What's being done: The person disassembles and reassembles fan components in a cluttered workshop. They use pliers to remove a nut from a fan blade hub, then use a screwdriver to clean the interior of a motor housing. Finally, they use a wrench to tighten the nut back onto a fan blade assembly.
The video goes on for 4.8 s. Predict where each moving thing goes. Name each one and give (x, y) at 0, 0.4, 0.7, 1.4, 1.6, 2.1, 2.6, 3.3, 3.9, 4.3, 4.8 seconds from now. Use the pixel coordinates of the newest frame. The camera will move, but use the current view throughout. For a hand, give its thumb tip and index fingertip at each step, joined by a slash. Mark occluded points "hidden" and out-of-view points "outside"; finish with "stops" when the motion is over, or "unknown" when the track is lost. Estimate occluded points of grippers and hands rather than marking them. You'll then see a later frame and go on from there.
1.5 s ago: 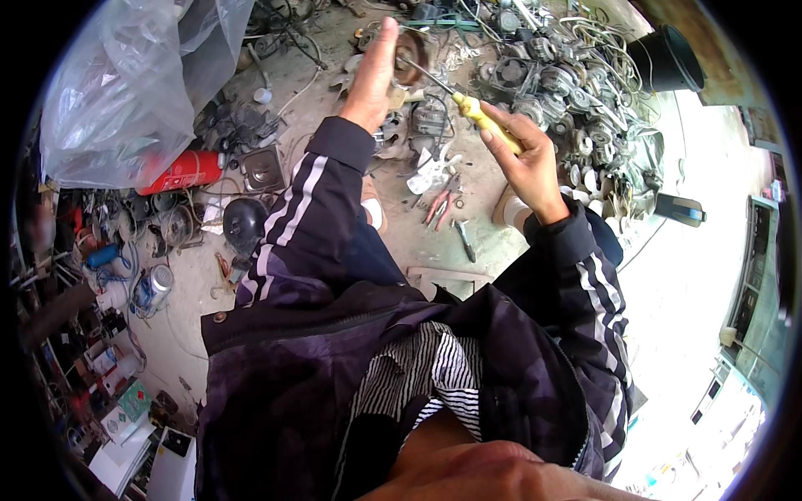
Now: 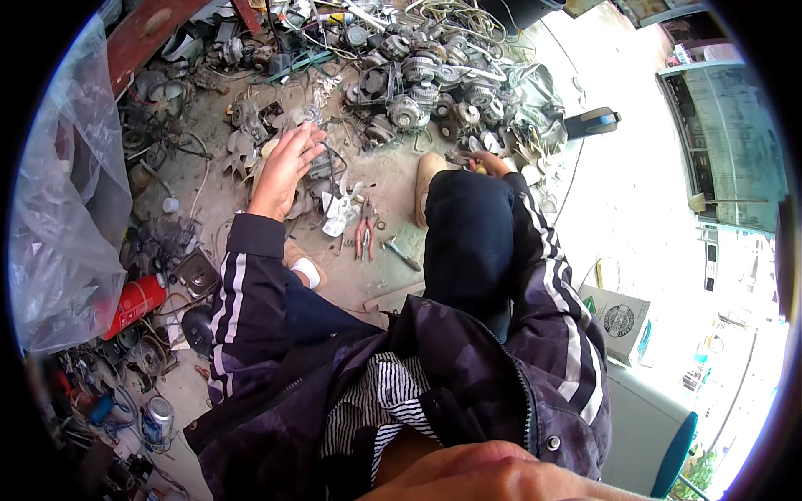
yellow-handled screwdriver: (477, 167) (505, 121) (483, 81) (348, 178) (374, 197) (339, 204) (324, 206) (340, 170) (331, 21) (380, 194) (400, 261)
fan motor with white five-blade fan: (335, 190) (335, 190) (335, 190) (335, 190) (335, 190) (334, 192) (329, 190) (351, 203) (344, 108) (333, 117) hidden
left hand: (304, 125)/(316, 128) (305, 120)/(316, 121) (236, 106)/(243, 100) (180, 122)/(183, 128) (179, 122)/(181, 121) (197, 120)/(201, 117) (185, 120)/(189, 123) (212, 105)/(221, 110) (280, 105)/(346, 115) (296, 102)/(314, 110) (200, 104)/(232, 100)
right hand: (472, 153)/(471, 159) (508, 104)/(506, 109) (470, 85)/(470, 92) (353, 186)/(360, 189) (373, 205)/(377, 211) (336, 216)/(348, 210) (336, 211)/(347, 205) (366, 172)/(383, 168) (343, 47)/(374, 48) (338, 31)/(367, 48) (400, 239)/(398, 244)

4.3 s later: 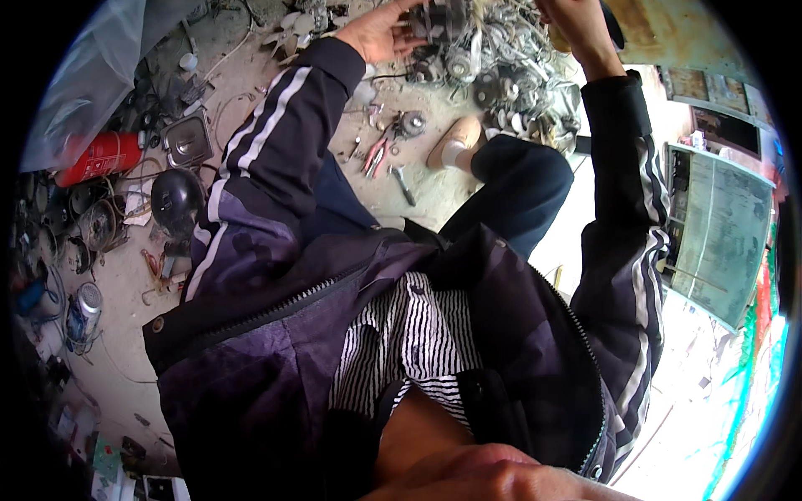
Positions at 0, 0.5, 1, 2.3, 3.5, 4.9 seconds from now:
yellow-handled screwdriver: (466, 91) (413, 180) (405, 193) (431, 163) stops
fan motor with white five-blade fan: (447, 21) hidden hidden (426, 34) outside outside
small silver wrench: hidden hidden hidden (371, 157) (472, 67) outside
left hand: outside/(426, 9) outside outside outside/(406, 7) outside outside
right hand: outside (404, 168)/(401, 172) (395, 187)/(396, 192) (365, 164)/(370, 167) (466, 52)/(467, 58) (470, 9)/(452, 6)

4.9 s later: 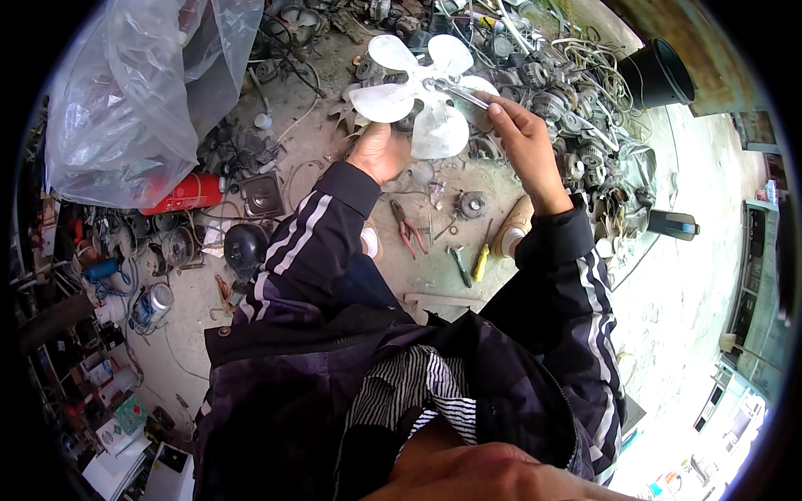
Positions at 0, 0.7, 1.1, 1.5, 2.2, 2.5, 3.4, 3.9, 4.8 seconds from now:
fan motor with white five-blade fan: (422, 88) (437, 86) (429, 77) (425, 76) (446, 95) (446, 95) (442, 95) (439, 98) (451, 115)
small silver wrench: (466, 95) (489, 95) (500, 89) (505, 83) (475, 115) (472, 117) (464, 118) (458, 121) (483, 120)
left hand: (395, 91)/(428, 93) (388, 74)/(436, 77) (418, 95)/(433, 89) (422, 92)/(428, 78) (448, 111)/(446, 98) (452, 115)/(449, 98) (453, 119)/(446, 104) (455, 124)/(435, 91) (458, 141)/(436, 94)
right hand: (492, 106)/(478, 100) (518, 106)/(501, 109) (520, 112)/(504, 112) (520, 108)/(506, 110) (492, 130)/(486, 151) (489, 131)/(482, 153) (476, 127)/(466, 151) (468, 130)/(463, 154) (501, 125)/(502, 136)

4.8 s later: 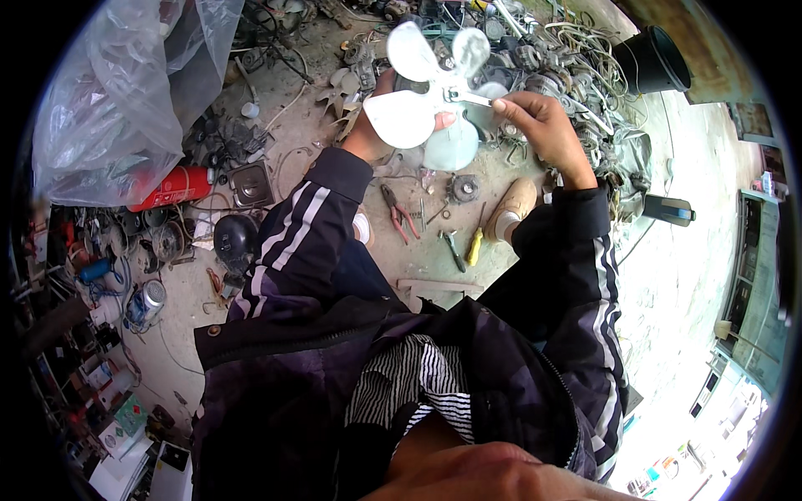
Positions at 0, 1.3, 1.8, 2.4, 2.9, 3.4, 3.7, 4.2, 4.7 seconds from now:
fan motor with white five-blade fan: (444, 95) (434, 78) (439, 85) (461, 110) (427, 74) (427, 73) (426, 73) (435, 80) (455, 102)
small silver wrench: (477, 100) (464, 94) (475, 95) (512, 81) (467, 86) (460, 92) (456, 93) (470, 92) (514, 81)
left hand: (451, 121)/(428, 74) (444, 95)/(434, 82) (448, 107)/(438, 93) (462, 130)/(456, 115) (438, 91)/(428, 77) (438, 89)/(423, 76) (439, 89)/(424, 78) (445, 98)/(432, 85) (458, 120)/(451, 107)
right hand: (496, 105)/(497, 116) (486, 113)/(476, 127) (498, 104)/(493, 115) (542, 72)/(525, 73) (497, 102)/(484, 99) (485, 111)/(471, 107) (474, 113)/(465, 110) (491, 106)/(489, 112) (545, 71)/(529, 74)

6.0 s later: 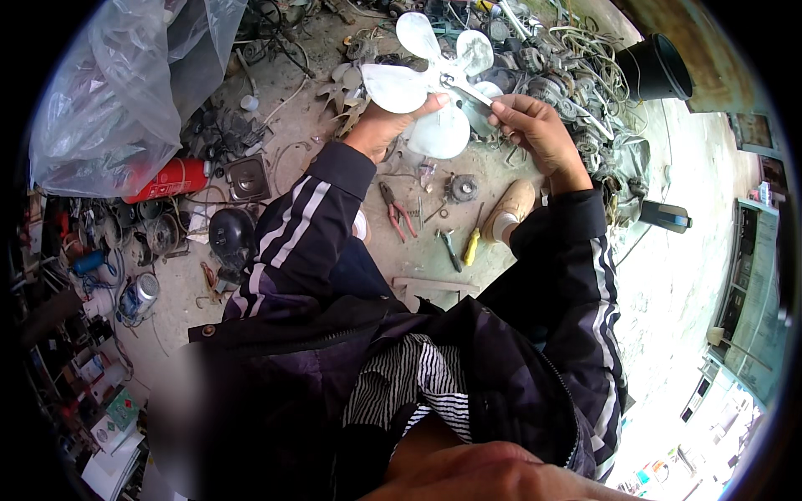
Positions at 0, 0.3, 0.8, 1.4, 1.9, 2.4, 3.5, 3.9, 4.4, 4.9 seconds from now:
fan motor with white five-blade fan: (441, 84) (455, 102) (441, 83) (433, 76) (441, 83) (462, 112) (437, 76) (441, 81) (453, 94) (434, 74)
small silver wrench: (475, 94) (486, 101) (485, 90) (467, 93) (473, 98) (507, 94) (463, 99) (463, 109) (481, 99) (463, 100)
left hand: (449, 100)/(438, 87) (459, 122)/(449, 108) (445, 99)/(439, 86) (439, 91)/(431, 74) (446, 99)/(437, 84) (462, 126)/(455, 108) (443, 91)/(429, 74) (446, 97)/(430, 82) (453, 110)/(440, 92) (440, 91)/(427, 72)
right hand: (496, 105)/(490, 107) (505, 103)/(505, 100) (510, 99)/(502, 112) (487, 107)/(480, 120) (491, 108)/(486, 116) (528, 82)/(523, 94) (477, 113)/(466, 118) (470, 118)/(460, 128) (497, 99)/(496, 110) (476, 108)/(461, 118)

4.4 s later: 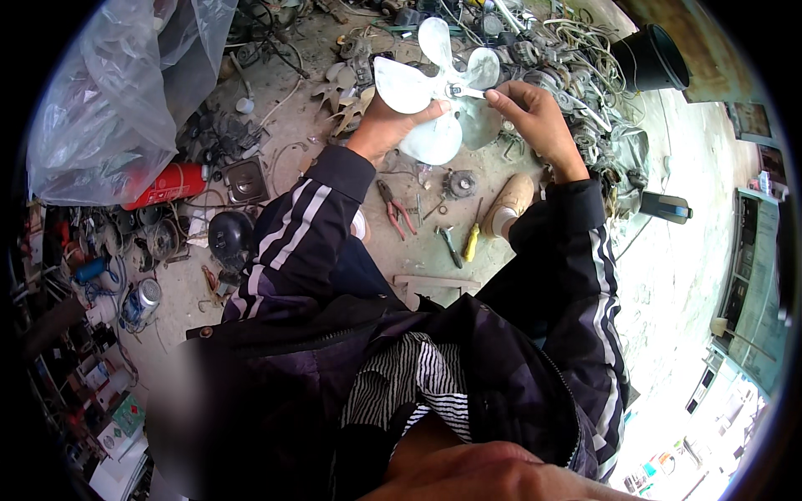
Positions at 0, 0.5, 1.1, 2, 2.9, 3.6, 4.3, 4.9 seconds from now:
fan motor with white five-blade fan: (446, 90) (427, 70) (433, 78) (435, 78) (453, 100) (435, 79) (447, 85) (447, 87)
small silver wrench: (475, 94) (457, 96) (455, 98) (473, 91) (477, 103) (458, 101) (506, 69) (496, 94)
left hand: (447, 106)/(433, 89) (433, 87)/(420, 68) (438, 95)/(422, 78) (441, 94)/(430, 79) (451, 119)/(437, 104) (439, 95)/(424, 80) (445, 101)/(437, 85) unknown
right hand: (491, 94)/(491, 105) (470, 103)/(455, 114) (468, 106)/(456, 118) (489, 99)/(478, 112) (489, 104)/(490, 113) (468, 105)/(455, 123) (497, 82)/(492, 85) (460, 96)/(468, 88)

